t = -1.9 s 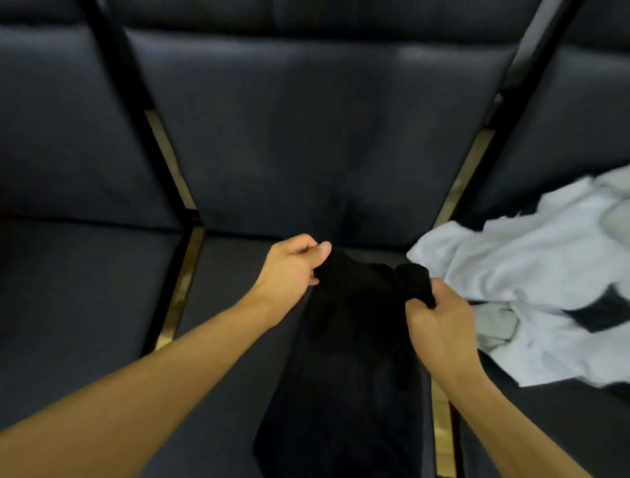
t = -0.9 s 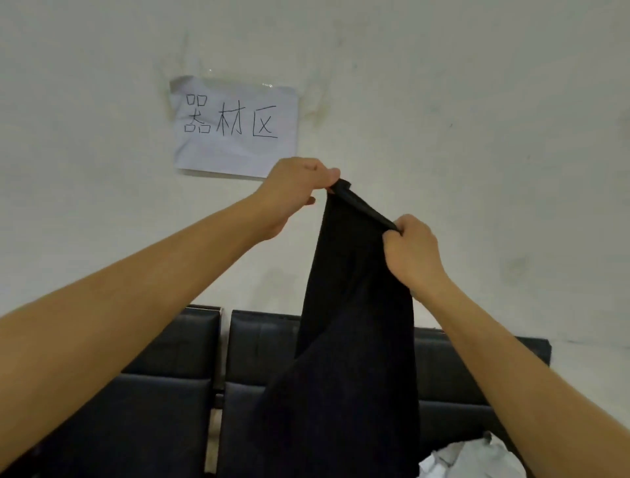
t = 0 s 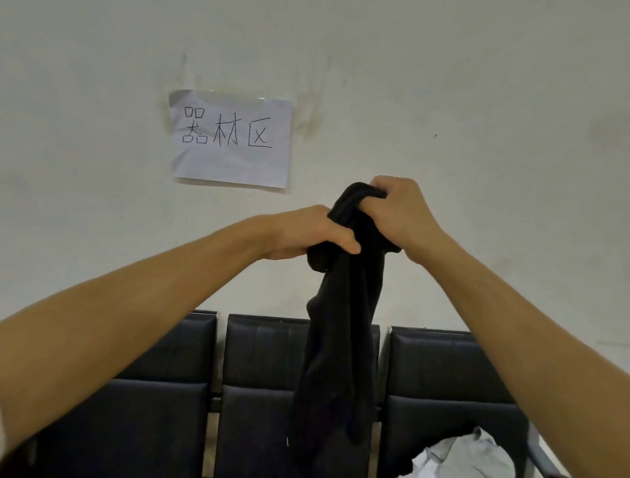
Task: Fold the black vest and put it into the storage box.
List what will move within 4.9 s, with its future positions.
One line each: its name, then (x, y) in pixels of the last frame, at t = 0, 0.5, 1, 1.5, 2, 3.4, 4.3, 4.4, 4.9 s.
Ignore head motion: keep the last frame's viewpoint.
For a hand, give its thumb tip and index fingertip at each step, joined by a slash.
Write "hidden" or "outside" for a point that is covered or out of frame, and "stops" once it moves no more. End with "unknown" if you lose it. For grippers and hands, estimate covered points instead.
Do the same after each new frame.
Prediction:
black vest: (343, 325) (334, 297) (352, 342) (333, 306) (324, 321) (324, 326) (318, 343) (308, 339) (305, 330)
left hand: (357, 255)/(359, 252) (340, 160)/(346, 155) (334, 237)/(352, 278) (332, 239)/(342, 250) (311, 241)/(322, 250) (329, 233)/(322, 231) (224, 244)/(227, 246) (210, 241)/(212, 242) (194, 228)/(198, 224)
right hand: (358, 201)/(363, 207) (339, 333)/(329, 322) (370, 256)/(348, 240) (376, 256)/(363, 283) (387, 270)/(374, 274) (332, 251)/(333, 274) (430, 274)/(422, 267) (444, 273)/(434, 270) (435, 288)/(433, 269)

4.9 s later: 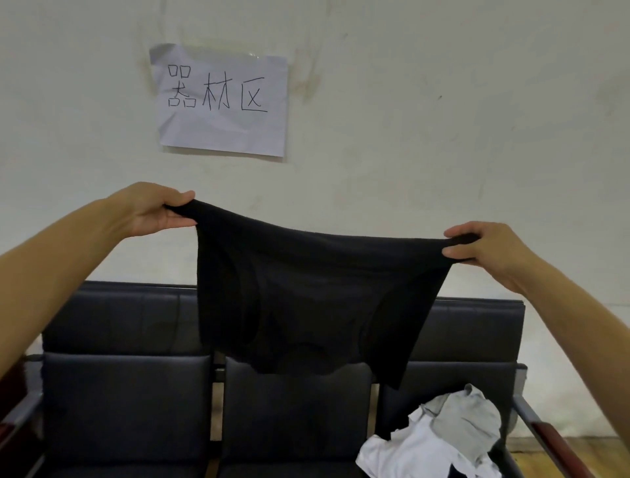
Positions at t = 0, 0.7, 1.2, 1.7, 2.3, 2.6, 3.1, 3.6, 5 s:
black vest: (315, 301) (333, 319) (346, 355) (320, 428) outside outside outside outside outside
left hand: (192, 199)/(195, 194) (208, 213)/(201, 219) (216, 229)/(214, 232) (204, 319)/(205, 323) (222, 430)/(222, 432) (234, 448)/(233, 445) (237, 468)/(236, 461) outside outside
right hand: (446, 254)/(443, 236) (479, 250)/(489, 267) (495, 283)/(497, 291) (453, 378)/(458, 382) (401, 456)/(400, 458) (375, 460)/(374, 458) outside outside outside

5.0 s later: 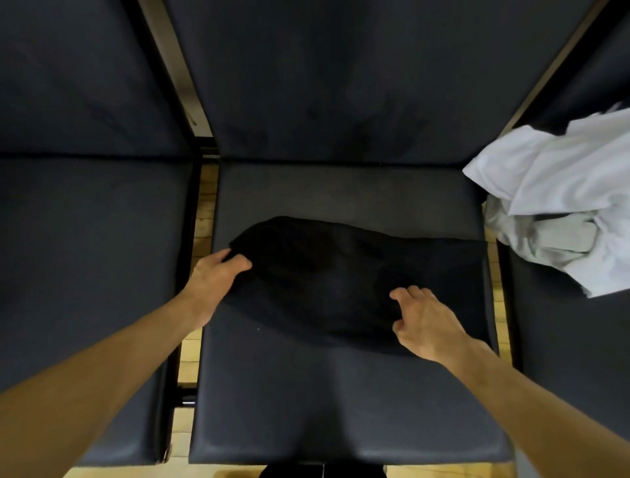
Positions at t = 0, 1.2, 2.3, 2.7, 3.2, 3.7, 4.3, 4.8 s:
black vest: (354, 286) (346, 289) (336, 305) (342, 310) (358, 257) hidden hidden hidden
left hand: (250, 259)/(254, 255) (233, 329)/(222, 326) (307, 283)/(274, 275) (315, 292)/(310, 283) (289, 218)/(294, 200) unknown
right hand: (393, 315)/(389, 285) (395, 320)/(387, 285) (369, 287)/(390, 284) (385, 294)/(389, 293) (435, 227)/(421, 208) unknown

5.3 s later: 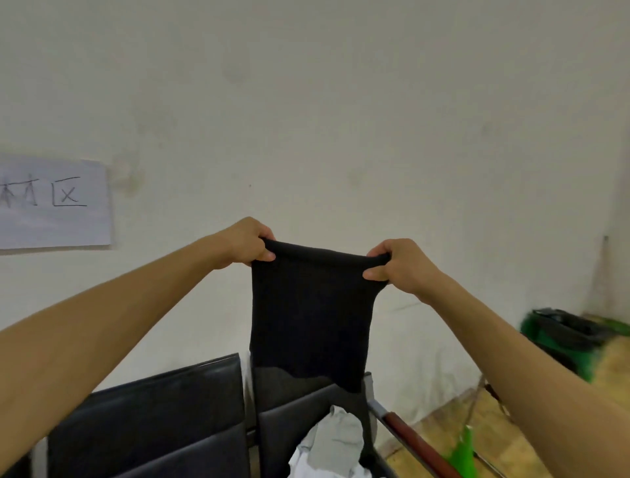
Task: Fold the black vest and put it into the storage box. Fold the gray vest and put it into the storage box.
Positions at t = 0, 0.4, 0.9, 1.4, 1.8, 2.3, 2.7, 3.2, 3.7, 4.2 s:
black vest: (312, 310) (497, 362) outside outside outside outside outside outside outside hidden
left hand: (274, 257)/(280, 257) (436, 303)/(438, 307) outside outside outside outside outside outside outside outside
right hand: (371, 274)/(372, 264) (544, 334)/(558, 331) outside outside outside outside outside outside outside outside

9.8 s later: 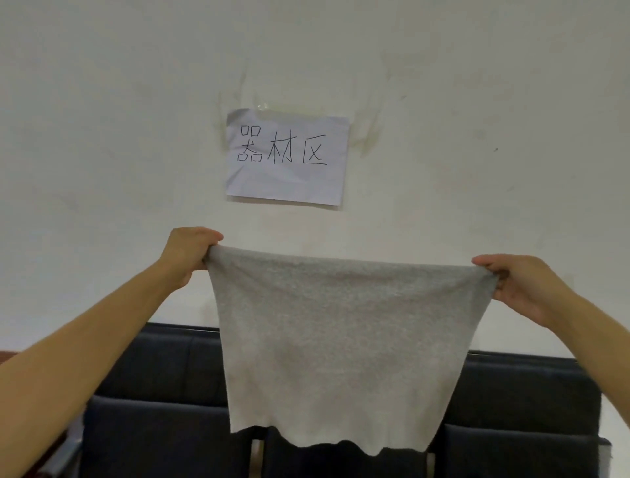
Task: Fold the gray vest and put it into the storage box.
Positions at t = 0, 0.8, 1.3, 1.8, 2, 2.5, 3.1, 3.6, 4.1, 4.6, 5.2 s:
gray vest: (340, 350) (326, 397) (326, 386) (355, 415) (376, 435) outside outside outside outside outside outside
left hand: (220, 238)/(224, 237) (201, 273)/(198, 272) (207, 281)/(215, 267) (244, 290)/(234, 295) (262, 312)/(251, 317) (280, 388)/(286, 390) outside outside outside outside outside
right hand: (483, 267)/(468, 265) (452, 288)/(442, 277) (450, 313)/(450, 296) (491, 343)/(499, 346) (511, 360)/(517, 368) (485, 407)/(479, 413) outside outside outside outside outside

